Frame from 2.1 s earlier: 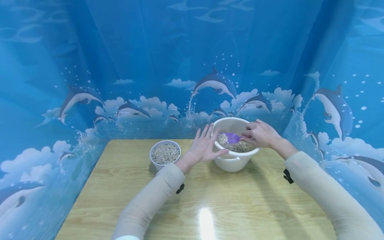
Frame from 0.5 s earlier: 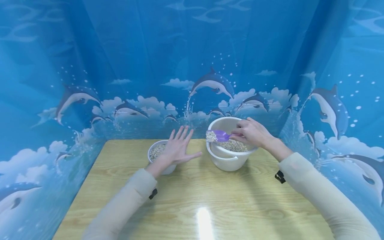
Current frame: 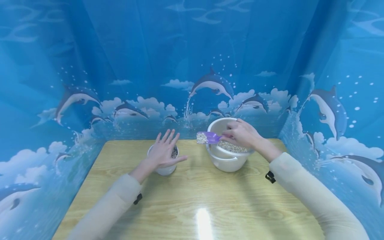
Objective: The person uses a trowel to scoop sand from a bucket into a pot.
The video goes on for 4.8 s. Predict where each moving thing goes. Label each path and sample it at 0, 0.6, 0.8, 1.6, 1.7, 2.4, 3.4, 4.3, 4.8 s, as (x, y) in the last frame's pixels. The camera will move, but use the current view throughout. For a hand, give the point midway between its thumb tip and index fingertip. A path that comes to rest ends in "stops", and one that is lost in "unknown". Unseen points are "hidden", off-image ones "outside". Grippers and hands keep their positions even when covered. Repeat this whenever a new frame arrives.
purple plastic trowel: (211, 138) (200, 140) (197, 141) (186, 144) (185, 144) (180, 144) (177, 140) (179, 139) (180, 139)
left hand: (182, 145) (168, 149) (163, 150) (156, 151) (156, 151) unknown
right hand: (222, 140) (210, 141) (207, 142) (196, 144) (195, 144) (190, 142) (185, 138) (186, 136) (188, 135)

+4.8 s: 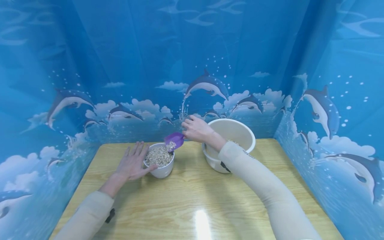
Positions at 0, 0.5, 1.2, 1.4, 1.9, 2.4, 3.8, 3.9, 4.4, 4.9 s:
purple plastic trowel: (175, 141) (173, 141) (175, 139) (178, 138) (184, 136) (191, 135) (221, 132) (222, 132) (226, 138) (228, 143)
right hand: (183, 137) (182, 135) (184, 134) (188, 134) (195, 133) (204, 133) (235, 131) (237, 131) (240, 137) (240, 141)

